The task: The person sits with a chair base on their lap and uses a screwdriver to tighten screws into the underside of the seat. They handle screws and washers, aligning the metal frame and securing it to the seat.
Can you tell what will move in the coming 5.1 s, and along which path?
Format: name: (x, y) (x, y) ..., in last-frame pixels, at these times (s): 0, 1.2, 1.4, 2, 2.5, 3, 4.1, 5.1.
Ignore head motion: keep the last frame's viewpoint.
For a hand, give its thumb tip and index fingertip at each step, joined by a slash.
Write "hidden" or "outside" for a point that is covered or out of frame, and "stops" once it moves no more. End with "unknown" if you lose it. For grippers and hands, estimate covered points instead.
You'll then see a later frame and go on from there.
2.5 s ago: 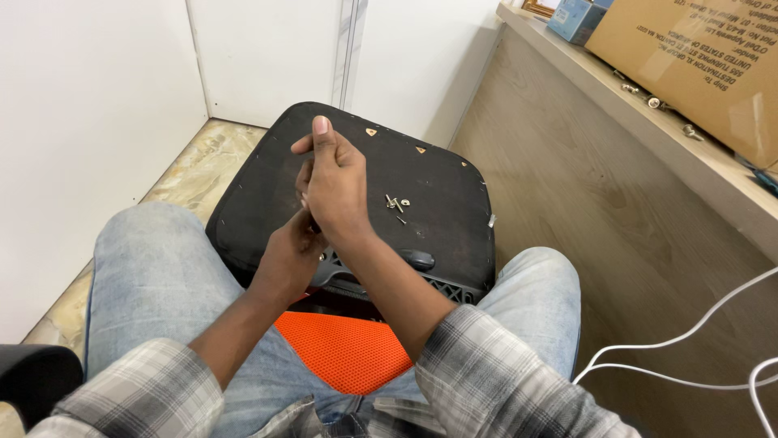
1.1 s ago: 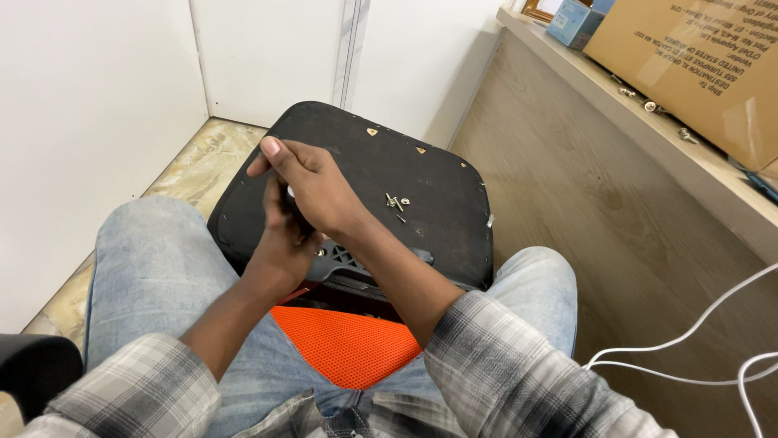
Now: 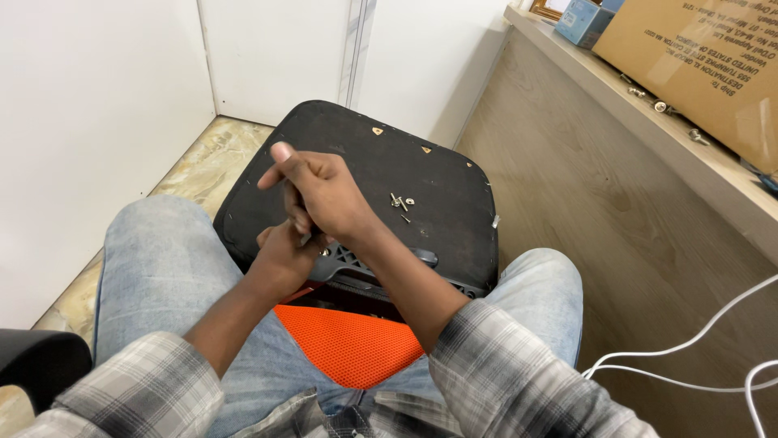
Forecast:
red and black screwdriver: (304, 231) (324, 223) (323, 221) (319, 217) (317, 213) (317, 203) (309, 198) (292, 212)
black plastic lattice armrest: (355, 263) (362, 266) (359, 265) (408, 280) (425, 286) (420, 281) (358, 267) (397, 276)
left hand: (331, 237)/(324, 240) (339, 243)/(337, 231) (344, 242)/(336, 216) (326, 235)/(329, 230) (329, 235)/(330, 226) (330, 236)/(330, 229) (321, 227)/(322, 215) (330, 218)/(330, 221)
right hand: (280, 147)/(271, 194) (315, 139)/(293, 180) (347, 133)/(320, 161) (310, 134)/(289, 169) (319, 145)/(295, 177) (334, 136)/(305, 165) (303, 185)/(285, 174) (297, 223)/(271, 187)

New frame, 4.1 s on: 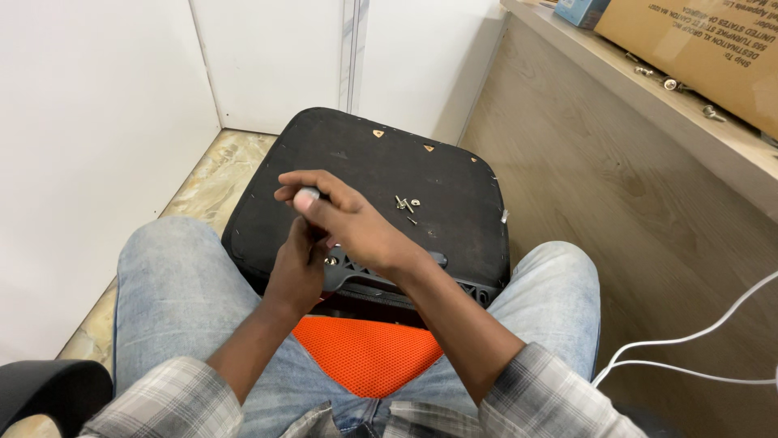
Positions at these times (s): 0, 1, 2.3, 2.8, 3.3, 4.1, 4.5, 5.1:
red and black screwdriver: (311, 207) (294, 222) (337, 200) hidden hidden hidden hidden hidden
black plastic lattice armrest: (365, 273) (405, 280) stops
left hand: (326, 234)/(326, 222) (334, 224)/(334, 228) (352, 214)/(350, 211) (358, 215)/(348, 214) (349, 217)/(346, 221) (346, 221)/(344, 222) (344, 216)/(339, 222) (340, 220)/(338, 223)
right hand: (304, 195)/(285, 185) (300, 233)/(271, 199) (316, 202)/(358, 203) (328, 189)/(352, 194) (305, 192)/(335, 198) (298, 205)/(317, 199) (293, 210)/(309, 199) (289, 211)/(311, 201)

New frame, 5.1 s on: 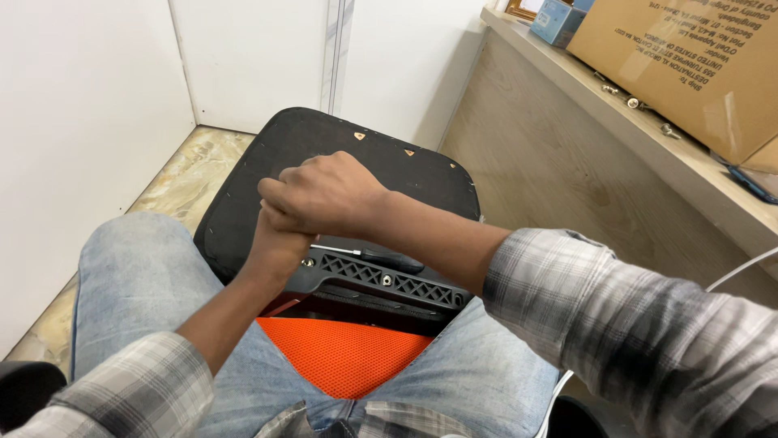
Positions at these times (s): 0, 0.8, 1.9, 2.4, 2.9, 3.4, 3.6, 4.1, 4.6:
red and black screwdriver: hidden hidden (373, 188) (379, 218) (368, 238) stops
small thin screw: hidden hidden (392, 225) (392, 225) (392, 225) (400, 224) (402, 237) (436, 265) (432, 272)
left hand: (321, 220)/(319, 222) (319, 202)/(317, 205) (324, 256)/(322, 242) (318, 258)/(319, 257) (313, 260)/(314, 255) (316, 260)/(319, 255) (348, 268)/(346, 248) (360, 282)/(355, 256) (361, 284)/(363, 252)
right hand: (269, 208)/(291, 198) (270, 194)/(302, 195) (383, 139)/(406, 162) (407, 213)/(409, 212) (403, 228)/(407, 224) (401, 223)/(406, 222) (405, 233)/(402, 232) (439, 271)/(435, 262) (441, 274)/(437, 273)

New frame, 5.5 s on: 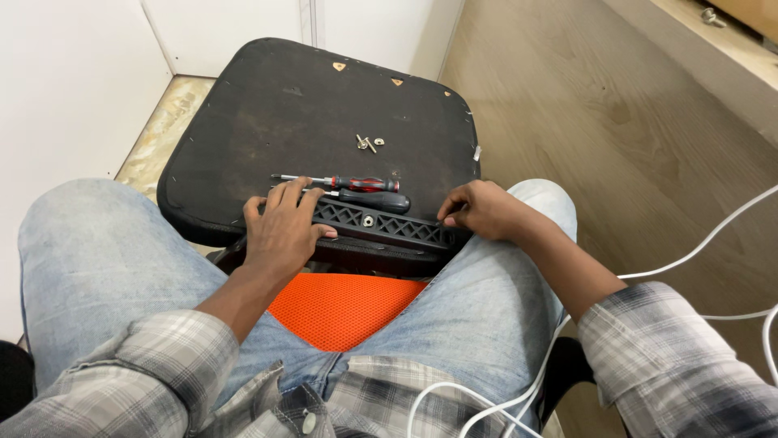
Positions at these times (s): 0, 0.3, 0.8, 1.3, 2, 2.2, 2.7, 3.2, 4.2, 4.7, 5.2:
small thin screw: (441, 224) (437, 210) (363, 172) hidden hidden hidden hidden hidden hidden hidden hidden
long silver bolt: (370, 145) (370, 145) (370, 145) (376, 144) (451, 187) (423, 196) (373, 210) (369, 217) hidden hidden hidden
left hand: (335, 229)/(318, 193) (337, 235)/(311, 189) (341, 234)/(318, 192) (336, 233)/(317, 190) (370, 235)/(373, 217) (370, 232)/(373, 223) (365, 230)/(360, 200) (360, 235)/(361, 215) (370, 263)/(357, 210) (370, 267)/(349, 196) (370, 267)/(351, 196)
right hand: (449, 223)/(444, 218) (439, 199)/(442, 206) (394, 152)/(399, 161) (379, 149)/(379, 142) (456, 179)/(456, 183) (434, 194)/(436, 193) (385, 207)/(382, 197) (374, 216)/(368, 208) (362, 220)/(377, 217) (371, 221)/(369, 215) (371, 226)/(387, 223)

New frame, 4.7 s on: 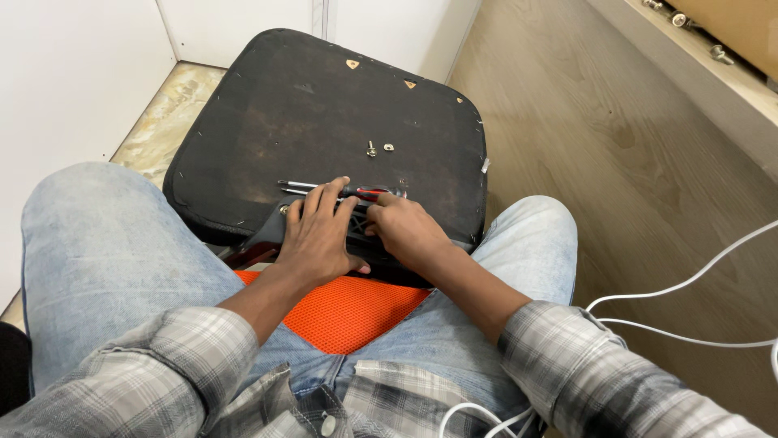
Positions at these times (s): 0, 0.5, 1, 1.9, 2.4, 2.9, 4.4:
left hand: (369, 275)/(353, 200) (369, 274)/(354, 200) (370, 273)/(353, 201) (370, 274)/(352, 202) (368, 275)/(353, 199) (366, 258)/(354, 199) (362, 248)/(353, 200)
right hand: (374, 227)/(372, 221) (373, 232)/(389, 230) (369, 233)/(389, 227) (372, 231)/(381, 226) (364, 233)/(361, 221) (374, 223)/(392, 230) (366, 221)/(380, 223)

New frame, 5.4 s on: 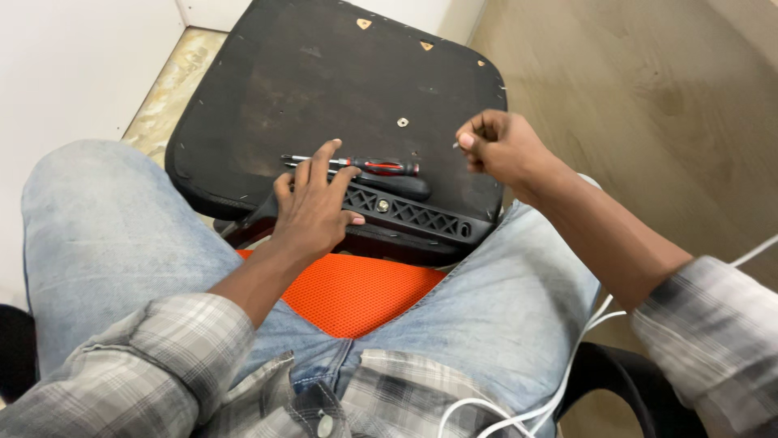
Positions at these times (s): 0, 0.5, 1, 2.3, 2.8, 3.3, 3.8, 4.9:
silver bolt with washer: (458, 144) (470, 216) (455, 222) hidden hidden hidden hidden hidden
black plastic lattice armrest: (385, 209) (373, 197) stops
left hand: (361, 217)/(357, 173) (348, 205)/(332, 166) stops
right hand: (460, 137)/(461, 143) (476, 204)/(475, 210) (454, 210)/(456, 217) (446, 220)/(463, 221) (452, 221)/(457, 222) (452, 227)/(456, 224) (448, 224)/(446, 222) (444, 215)/(458, 215)

